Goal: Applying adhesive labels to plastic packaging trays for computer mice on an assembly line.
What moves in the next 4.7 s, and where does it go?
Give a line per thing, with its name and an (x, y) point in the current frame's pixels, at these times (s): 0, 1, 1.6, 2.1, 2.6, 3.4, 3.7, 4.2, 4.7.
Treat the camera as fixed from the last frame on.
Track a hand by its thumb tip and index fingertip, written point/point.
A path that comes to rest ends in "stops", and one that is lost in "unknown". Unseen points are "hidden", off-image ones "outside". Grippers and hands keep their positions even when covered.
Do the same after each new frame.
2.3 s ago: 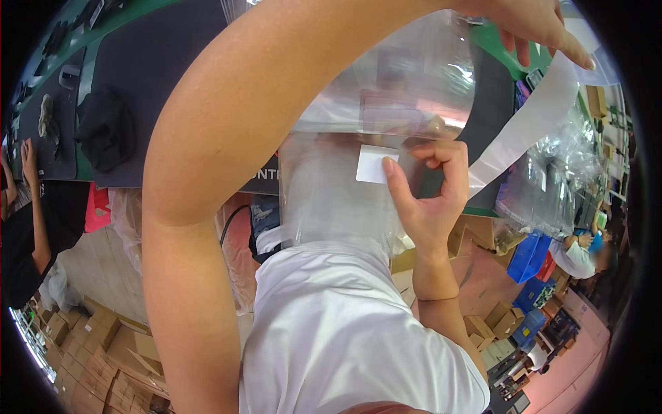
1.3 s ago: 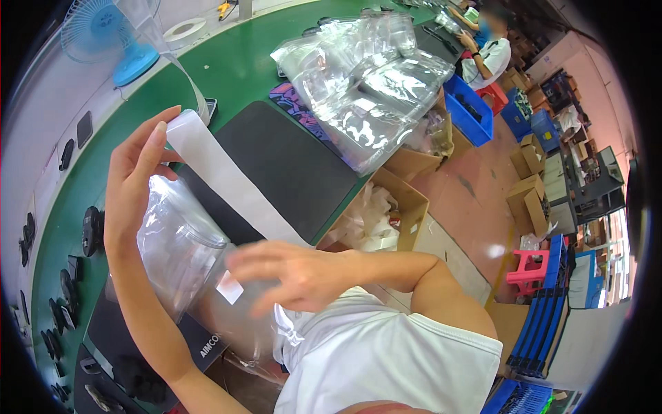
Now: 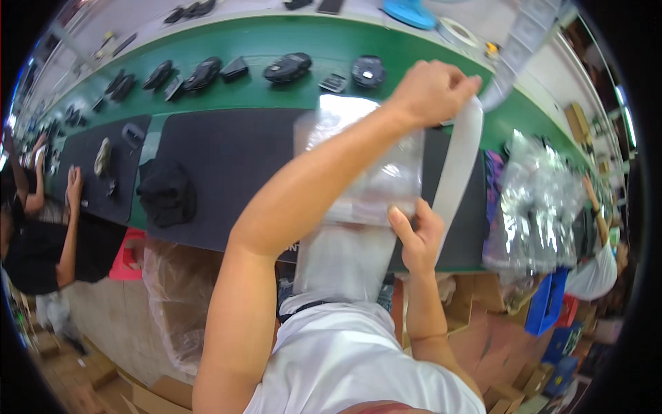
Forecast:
long white label backing strip: (468, 124) (477, 132) (494, 131) (495, 142) (483, 149) (480, 143) (477, 150) (478, 148) (502, 163)
small white adhesive label: hidden hidden hidden hidden hidden (356, 267) (359, 260) (357, 248) (393, 242)
left hand: (481, 83)/(464, 92) (475, 123)/(486, 109) (492, 145)/(494, 135) (493, 145)/(486, 136) (487, 122)/(469, 137) (498, 114)/(480, 122) (507, 109)/(468, 128) (498, 127)/(483, 119) (511, 143)/(502, 140)
right hand: (390, 212)/(392, 206) (494, 154)/(512, 124) (508, 130)/(515, 128) (509, 140)/(512, 143) (492, 220)/(496, 213) (372, 267)/(384, 261) (371, 259)/(381, 257) (369, 244)/(377, 239) (407, 248)/(409, 229)

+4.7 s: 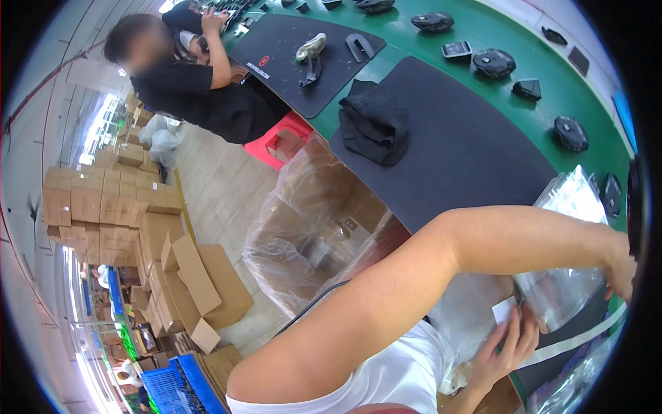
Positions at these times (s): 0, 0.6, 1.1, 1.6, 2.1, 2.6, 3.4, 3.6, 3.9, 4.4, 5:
clear plastic bag: (471, 313) (471, 313) (481, 317) (482, 323) (572, 254) (554, 272) (529, 259) stops
small white adhesive label: (504, 309) (508, 309) (507, 314) (517, 307) hidden hidden hidden hidden hidden hidden hidden
right hand: (507, 325)/(523, 311) (437, 359)/(489, 313) (472, 358)/(478, 342) (528, 304)/(582, 302) (550, 305)/(577, 296) (552, 301)/(569, 289) unknown

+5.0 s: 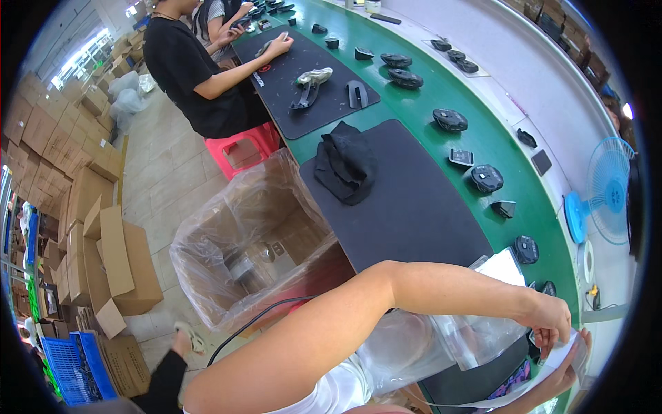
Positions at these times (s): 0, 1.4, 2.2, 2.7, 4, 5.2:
long white label backing strip: (561, 352) (544, 340) (550, 334) (548, 334) (535, 328) (541, 334)
left hand: (560, 345)/(558, 341) (551, 338)/(547, 337) (556, 328)/(570, 303) (560, 319)/(568, 295) (540, 320)/(546, 318) (543, 329)/(532, 323)
right hand: (578, 345)/(587, 333) (568, 345)/(570, 336) (569, 337)/(571, 324) (566, 330)/(562, 325) (565, 327)/(564, 331) (562, 332)/(560, 335)

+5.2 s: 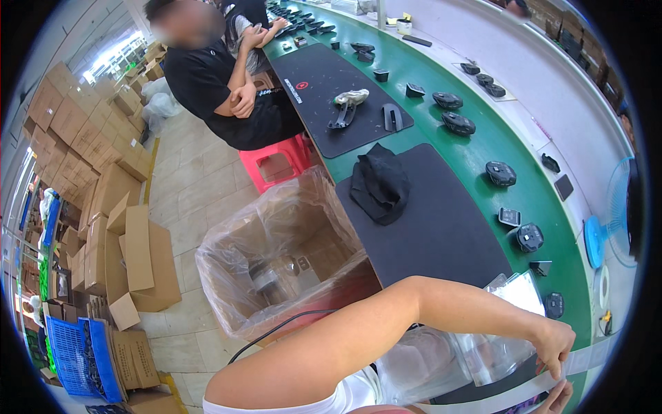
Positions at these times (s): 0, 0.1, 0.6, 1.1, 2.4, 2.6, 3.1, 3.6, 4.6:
long white label backing strip: (548, 379) (549, 379) (548, 378) (544, 379) (535, 394) (535, 397) (537, 390) (537, 392) (549, 387)
clear plastic bag: (422, 364) (422, 364) (422, 364) (422, 364) (422, 364) (422, 364) (422, 364) (422, 364) (439, 399)
small white adhesive label: hidden hidden hidden (549, 397) (450, 389) (450, 391) (448, 385) (451, 390) (466, 395)
left hand: (550, 376)/(543, 369) (551, 375)/(543, 368) (551, 372)/(542, 365) (569, 361)/(545, 367) (561, 384)/(551, 375) (559, 383)/(547, 377) (555, 383)/(545, 375) (548, 385)/(540, 378) (553, 380)/(546, 377)
right hand: (565, 379)/(563, 381) (565, 379)/(563, 381) (565, 377)/(562, 381) (550, 407)/(550, 407) (455, 396)/(452, 402) (456, 396)/(453, 403) (455, 391)/(456, 396) (420, 402)/(459, 392) (469, 396)/(511, 394)

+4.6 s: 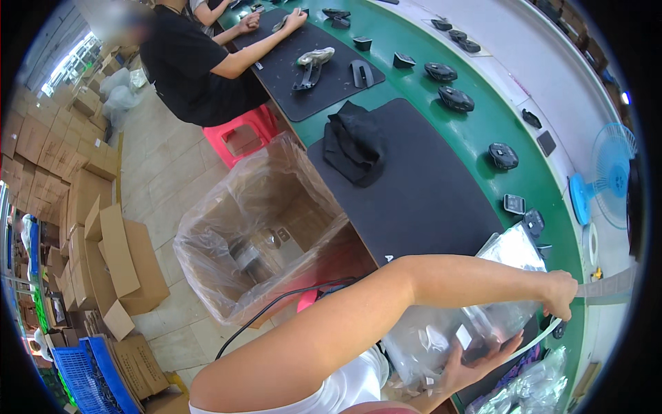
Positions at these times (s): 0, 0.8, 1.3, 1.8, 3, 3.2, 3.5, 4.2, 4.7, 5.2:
long white label backing strip: (556, 323) (581, 353) (553, 324) (553, 340) (556, 324) (557, 324) (556, 332) (559, 327) (563, 329) (567, 317)
clear plastic bag: (434, 347) (510, 272) (476, 301) stops
clear plastic bag: hidden (425, 336) (425, 336) (425, 336) (425, 336) (425, 336) (425, 336) (425, 336) (425, 336) (439, 352)
small white adhesive label: hidden hidden hidden hidden hidden (431, 339) (442, 343) (444, 336) (453, 340) (460, 340)
left hand: (559, 314)/(550, 312) (562, 365)/(573, 340) (566, 319)/(572, 319) (562, 341)/(564, 333) (584, 300)/(570, 289) (589, 297)/(578, 292) (587, 311)/(574, 306) (578, 305)/(574, 293) (575, 312)/(572, 303) (577, 303)/(574, 294)
right hand: (467, 338)/(516, 332) (499, 318)/(494, 312) (506, 349)/(512, 338) (564, 349)/(568, 352) (436, 347)/(446, 350) (436, 344)/(444, 350) (452, 345)/(455, 352) (455, 343)/(467, 336) (402, 375)/(447, 341) (450, 356)/(474, 343)

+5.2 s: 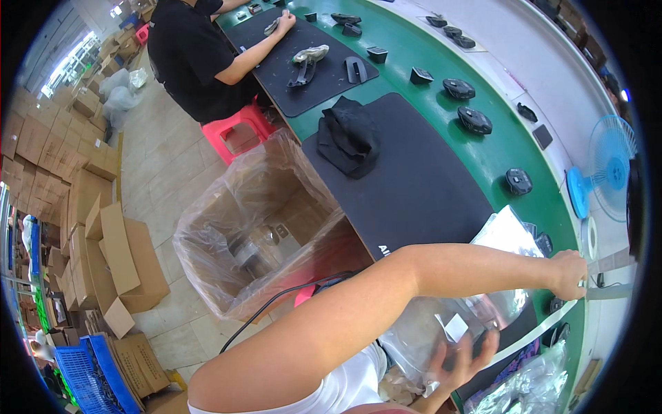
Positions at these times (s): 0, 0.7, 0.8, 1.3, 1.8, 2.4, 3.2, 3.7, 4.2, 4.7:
long white label backing strip: (567, 307) (562, 356) (560, 353) (563, 311) (552, 308) (559, 321) (553, 306) (565, 293) (566, 286) (564, 273)
clear plastic bag: (434, 339) (511, 277) (512, 281) (493, 290) (500, 279) stops
small white adhesive label: hidden hidden hidden hidden hidden hidden (573, 303) (500, 316) (449, 307) (442, 305)
left hand: (576, 293)/(573, 284) outside/(533, 401) (522, 411)/(530, 396) (583, 294)/(585, 287) (571, 303)/(590, 299) (567, 324)/(586, 306) (562, 310)/(562, 296) (586, 269)/(581, 270) (584, 266)/(581, 265) (579, 261)/(582, 250)
right hand: (447, 345)/(470, 331) (486, 311)/(498, 308) (491, 304)/(498, 299) (502, 329)/(513, 317) (564, 323)/(570, 323) (566, 324)/(568, 318) (572, 315)/(574, 318) (497, 331)/(500, 334) (450, 316)/(450, 318) (444, 314)/(444, 318)

